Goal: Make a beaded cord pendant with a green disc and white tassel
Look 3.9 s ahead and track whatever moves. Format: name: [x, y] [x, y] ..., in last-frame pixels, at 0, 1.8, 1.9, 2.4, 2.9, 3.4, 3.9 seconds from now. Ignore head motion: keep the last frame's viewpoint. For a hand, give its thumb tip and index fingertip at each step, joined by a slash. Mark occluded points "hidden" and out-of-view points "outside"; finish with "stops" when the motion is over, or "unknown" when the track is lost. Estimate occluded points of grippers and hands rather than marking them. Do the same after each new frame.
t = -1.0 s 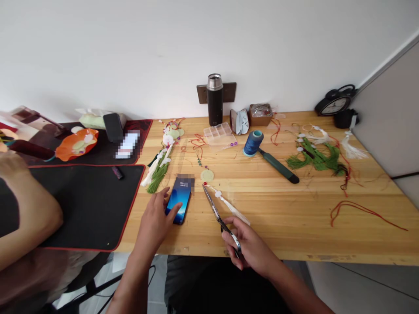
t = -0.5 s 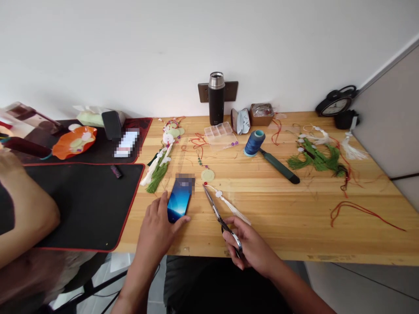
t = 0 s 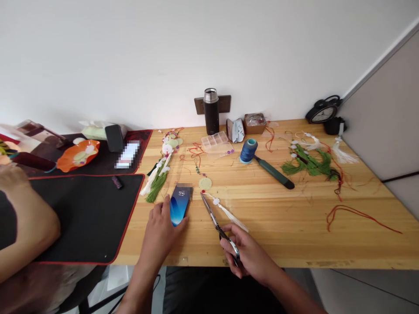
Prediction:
dark smartphone with blue lock screen: [179, 204] [153, 147] [154, 147] stops
left hand: [182, 213]/[167, 195] [165, 152]/[152, 147] [161, 149]/[147, 145] [199, 198]/[200, 192] [190, 197]/[189, 202] [198, 195]/[198, 192] [195, 195]/[196, 196]

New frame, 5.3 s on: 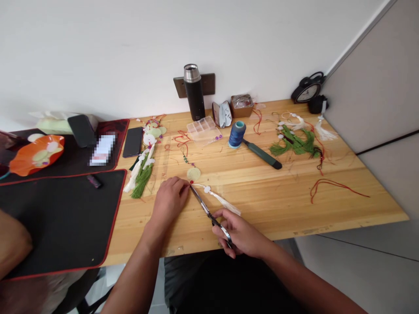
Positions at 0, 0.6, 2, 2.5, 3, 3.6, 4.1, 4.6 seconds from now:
metal scissors with black handles: [210, 215] [210, 215] [210, 215] [210, 215] [209, 215] [209, 215] [206, 218] [219, 190]
left hand: [188, 185]/[190, 186] [188, 185]/[191, 187] [189, 185]/[190, 188] [188, 185]/[189, 188] [189, 186]/[189, 188] [189, 185]/[190, 188] [180, 178]/[179, 181] [180, 170]/[178, 172]
right hand: [209, 227]/[211, 221] [207, 228]/[212, 221] [208, 227]/[212, 221] [205, 231]/[212, 223] [205, 229]/[213, 223] [205, 232]/[212, 224] [204, 237]/[210, 226] [218, 209]/[221, 198]

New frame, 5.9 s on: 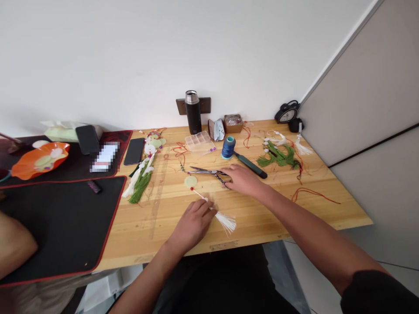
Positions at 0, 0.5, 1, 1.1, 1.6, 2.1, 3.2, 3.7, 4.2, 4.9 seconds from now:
metal scissors with black handles: [213, 173] [218, 169] [218, 169] [218, 169] [221, 170] stops
beaded pendant with green disc and white tassel: [191, 181] [192, 181] [192, 181] [192, 181] [192, 182] [195, 186] [203, 193] [203, 193] [203, 189] [205, 174]
left hand: [209, 216]/[216, 211] [190, 198]/[199, 190] [168, 171]/[171, 167] [169, 170]/[173, 166] [177, 171]/[175, 173] [169, 159]/[168, 161] [182, 166]/[185, 166] [181, 166]/[183, 167] [181, 161]/[180, 162] [194, 152]/[193, 150]
right hand: [224, 183]/[220, 170] [226, 181]/[224, 174] [228, 180]/[225, 175] [229, 179]/[226, 176] [209, 215]/[210, 209] [221, 216]/[223, 218] [239, 219]/[240, 223] [237, 221]/[238, 223] [236, 220]/[238, 223] [235, 213]/[235, 215]

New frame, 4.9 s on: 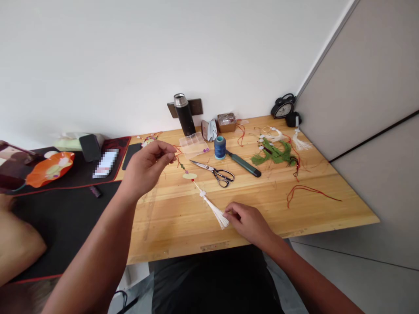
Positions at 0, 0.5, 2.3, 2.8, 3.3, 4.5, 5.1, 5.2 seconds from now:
beaded pendant with green disc and white tassel: [190, 176] [195, 185] hidden hidden hidden hidden [147, 155] [148, 155]
left hand: [175, 155]/[175, 153] [173, 130]/[167, 127] unknown
right hand: [226, 214]/[226, 216] [213, 182]/[206, 176] [171, 225]/[168, 220] [173, 223]/[170, 220] [174, 222]/[171, 220] [175, 234]/[171, 230] [172, 248]/[172, 240] [170, 250]/[172, 241]

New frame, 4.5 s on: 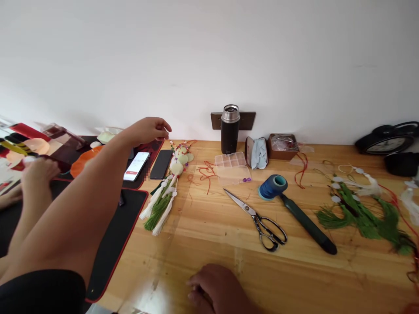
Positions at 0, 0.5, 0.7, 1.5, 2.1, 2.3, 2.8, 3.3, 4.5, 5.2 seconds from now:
right hand: [191, 299]/[186, 288] [182, 307]/[184, 292] [180, 309]/[184, 292] [175, 312]/[180, 297] outside/[182, 296] [183, 312]/[182, 296] [185, 297]/[185, 293] [182, 289]/[183, 279] [298, 255]/[288, 245] [270, 199]/[274, 198]

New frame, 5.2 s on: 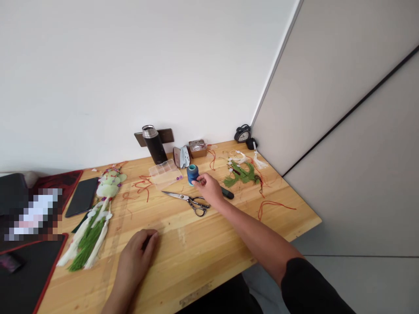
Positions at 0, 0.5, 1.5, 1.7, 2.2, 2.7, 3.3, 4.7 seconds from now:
left hand: [158, 233]/[157, 236] [158, 233]/[158, 237] [173, 225]/[173, 228] [193, 202]/[194, 200] [195, 187]/[193, 188] [198, 182]/[193, 181] [198, 180]/[197, 182] [203, 196]/[204, 198]
right hand: [193, 182]/[197, 181] [197, 183]/[199, 185] [200, 199]/[203, 203] [195, 203]/[198, 208] [204, 194]/[204, 198] [200, 176]/[201, 175] [196, 185]/[195, 188] [187, 173]/[191, 167]

